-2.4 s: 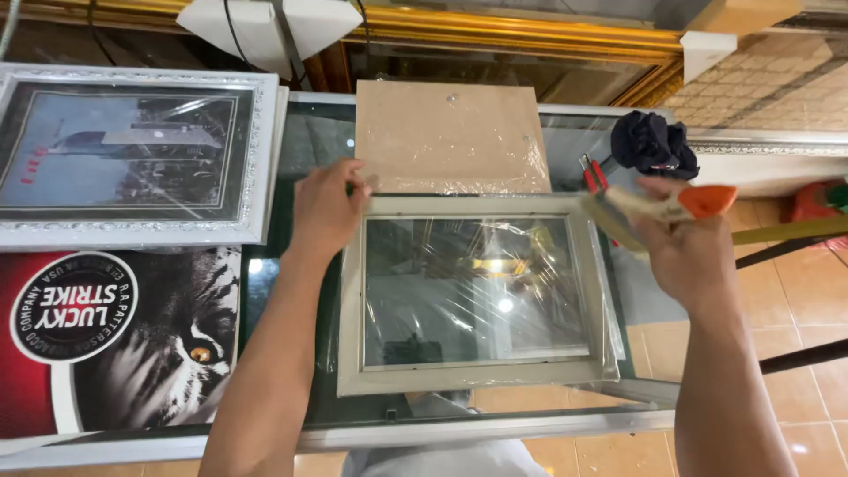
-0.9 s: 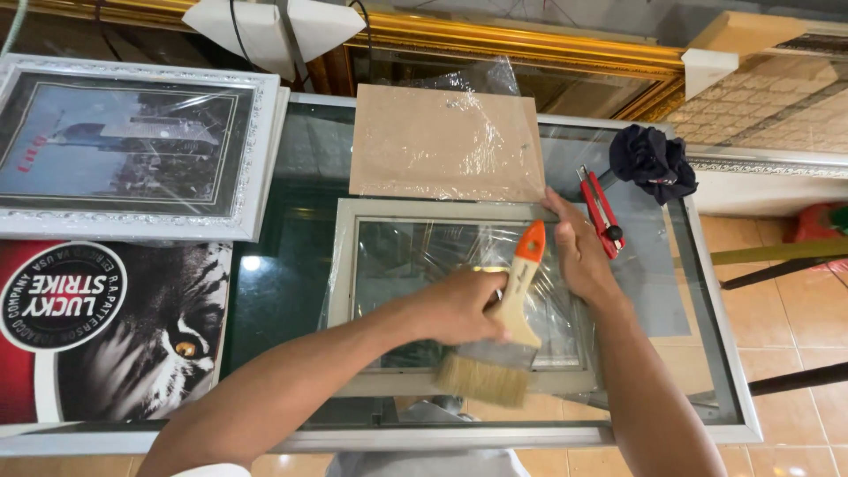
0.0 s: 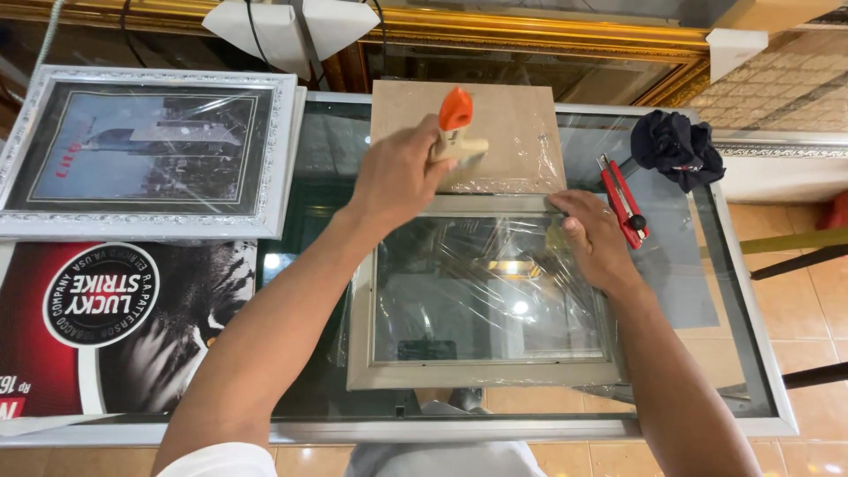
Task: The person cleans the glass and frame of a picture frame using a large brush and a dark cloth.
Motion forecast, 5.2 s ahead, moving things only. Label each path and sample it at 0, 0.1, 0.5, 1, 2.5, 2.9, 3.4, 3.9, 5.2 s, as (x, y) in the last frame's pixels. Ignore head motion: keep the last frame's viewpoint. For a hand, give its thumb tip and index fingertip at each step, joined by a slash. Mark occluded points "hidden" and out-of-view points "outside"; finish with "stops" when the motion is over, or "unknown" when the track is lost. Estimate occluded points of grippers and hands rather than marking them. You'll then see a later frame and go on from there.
wide paintbrush with orange-tipped handle: (452, 146) (450, 150) (427, 217) (416, 292) (381, 229) (537, 247) (301, 265) (557, 324) (413, 278)
left hand: (451, 177)/(433, 158) (450, 157)/(427, 133) (426, 233)/(423, 205) (407, 302)/(420, 290) (407, 232)/(400, 214) (559, 251)/(555, 236) (331, 269)/(326, 254) (574, 334)/(571, 313) (366, 182)/(355, 186)
right hand: (563, 219)/(553, 200) (563, 220)/(552, 201) (563, 220)/(555, 200) (557, 219)/(553, 199) (586, 212)/(581, 175) (591, 212)/(576, 175) (562, 219)/(566, 184) (578, 212)/(571, 181) (410, 311)/(398, 275)

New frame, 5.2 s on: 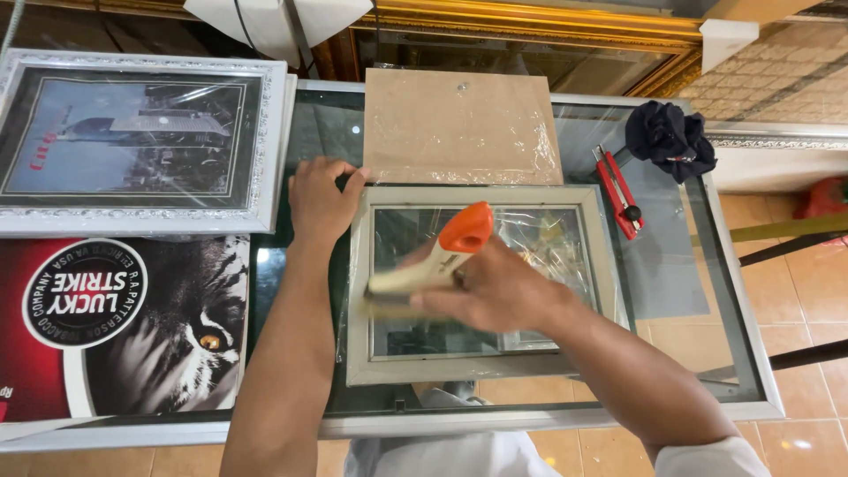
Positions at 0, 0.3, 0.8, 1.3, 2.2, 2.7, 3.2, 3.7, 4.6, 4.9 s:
wide paintbrush with orange-tipped handle: (421, 272) (406, 245) (427, 275) (478, 274) (520, 301) (535, 271) (614, 239) (627, 388) (636, 288) (542, 244)
left hand: (365, 173)/(353, 178) (370, 177)/(350, 189) (382, 190)/(356, 192) (385, 190)/(362, 191) (385, 191)/(358, 190) (382, 190)/(356, 192) (383, 191)/(355, 193) (386, 189)/(356, 192) (376, 184)/(359, 189) (370, 175)/(356, 187)
right hand: (419, 305)/(406, 269) (403, 269)/(410, 252) (445, 279)/(416, 256) (476, 294)/(470, 274) (523, 321)/(506, 302) (543, 279)/(522, 251) (594, 247)/(590, 219) (614, 395)/(599, 357) (624, 281)/(620, 263) (516, 240)/(528, 213)

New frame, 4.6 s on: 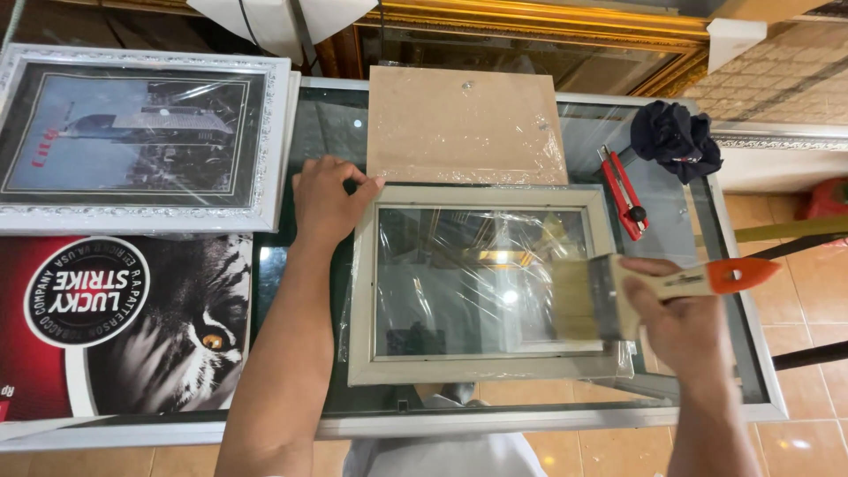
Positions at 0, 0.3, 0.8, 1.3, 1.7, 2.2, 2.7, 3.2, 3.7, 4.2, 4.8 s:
wide paintbrush with orange-tipped handle: (643, 289) (549, 245) (645, 233) (434, 185) (672, 195) (595, 291) (543, 243) (486, 229) (445, 321) (389, 390) (667, 291)
left hand: (380, 183)/(363, 189) (374, 175)/(359, 186) (374, 178)/(359, 186) (366, 170)/(357, 181) (381, 186)/(358, 190) (380, 184)/(357, 190) (381, 184)/(357, 189) (383, 185)/(360, 193) (380, 180)/(361, 189) (371, 175)/(361, 181) (381, 183)/(364, 189)
right hand: (631, 281)/(626, 263) (523, 241)/(534, 214) (636, 222)/(634, 207) (425, 180)/(426, 164) (661, 193)/(664, 171) (594, 315)/(571, 283) (538, 260)/(525, 228) (479, 244)/(462, 212) (462, 337)/(415, 311) (416, 407)/(368, 377) (645, 284)/(643, 261)

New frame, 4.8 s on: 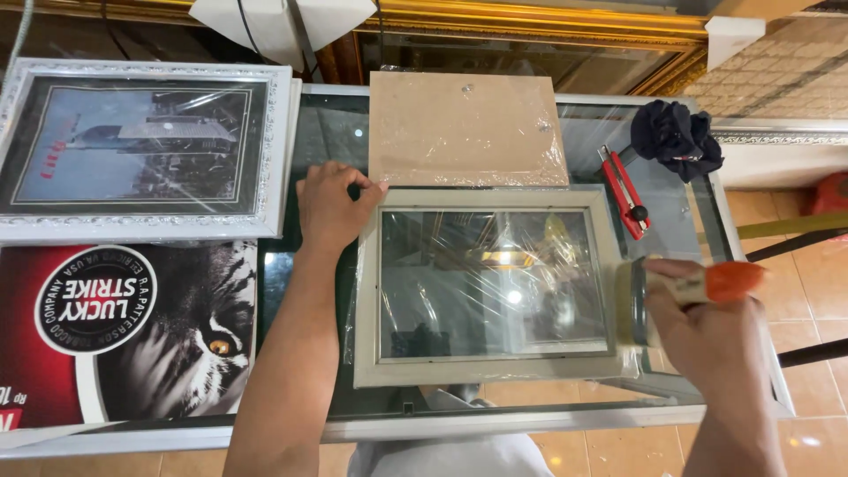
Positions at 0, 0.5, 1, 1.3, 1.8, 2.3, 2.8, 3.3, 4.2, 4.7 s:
wide paintbrush with orange-tipped handle: (669, 293) (524, 254) (468, 214) (502, 192) (652, 270) (614, 177) (564, 324) (478, 376) (495, 315) (712, 255)
left hand: (383, 187)/(367, 193) (381, 186)/(363, 191) (358, 171)/(361, 183) (378, 186)/(361, 193) stops
right hand: (647, 285)/(645, 263) (514, 250)/(507, 232) (454, 214)/(455, 192) (492, 183)/(486, 172) (650, 285)/(629, 260) (603, 199)/(592, 177) (561, 347)/(538, 321) (492, 394)/(464, 364) (488, 320)/(484, 299) (700, 239)/(731, 247)

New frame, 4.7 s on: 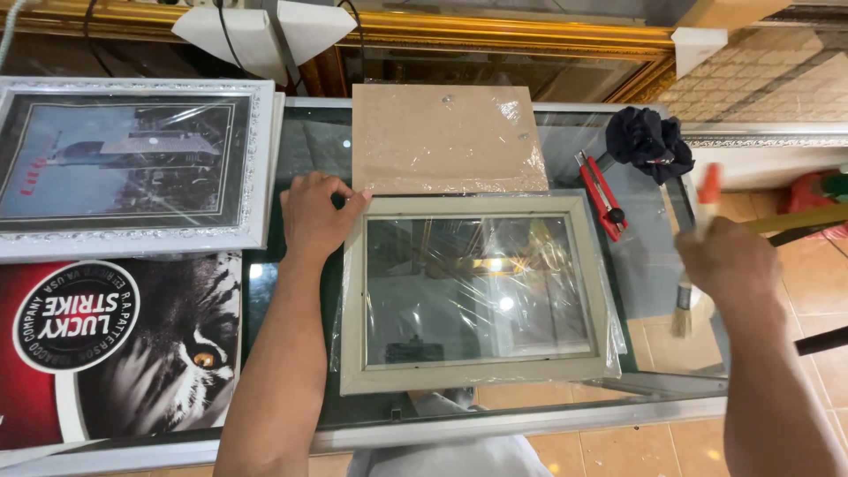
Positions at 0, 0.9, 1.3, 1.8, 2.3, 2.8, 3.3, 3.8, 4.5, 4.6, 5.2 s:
wide paintbrush with orange-tipped handle: (694, 252) (668, 257) stops
dark navy cloth: (648, 143) (648, 143) (648, 143) (648, 143) (648, 143) (648, 143) (648, 143) (648, 143) (589, 221) (503, 302) (491, 353)
left hand: (368, 197)/(348, 204) (401, 219)/(396, 216) (403, 218)/(400, 210) (403, 216)/(399, 211) (373, 222)/(360, 215) (371, 293)/(361, 289) (430, 369)/(423, 367) (379, 319)/(365, 304) (438, 332)/(434, 304) (485, 346)/(477, 300) (508, 382)/(496, 320)
right hand: (682, 237)/(713, 243) (544, 214)/(549, 206) (543, 216)/(544, 206) (540, 215)/(545, 208) (587, 223)/(591, 214) (584, 284)/(590, 279) (549, 362)/(560, 358) (631, 195)/(661, 154) (593, 246)/(601, 202) (523, 333)/(521, 290) (511, 365)/(498, 300)

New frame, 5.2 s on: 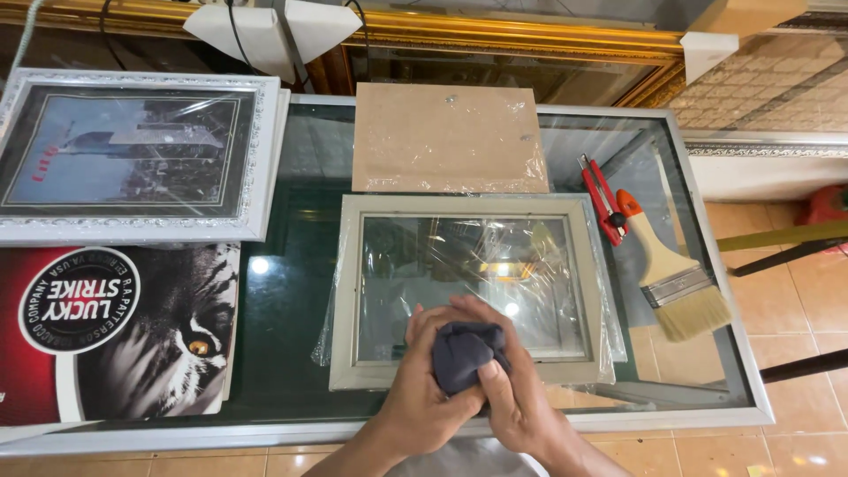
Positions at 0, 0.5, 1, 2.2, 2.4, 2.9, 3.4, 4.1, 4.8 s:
dark navy cloth: (466, 355) (560, 284) (551, 232) (497, 241) (389, 236) (378, 307) (535, 286) (563, 263) (547, 242)
left hand: (486, 386)/(476, 323) (388, 209)/(352, 161) (355, 197)/(346, 199) (363, 201)/(351, 200) stops
right hand: (486, 369)/(479, 303) (571, 267)/(566, 252) (540, 237)/(572, 225) (488, 252)/(498, 223) (394, 261)/(380, 228) (389, 336)/(369, 304) (525, 295)/(545, 270) (546, 254)/(564, 239) (534, 244)/(556, 234)

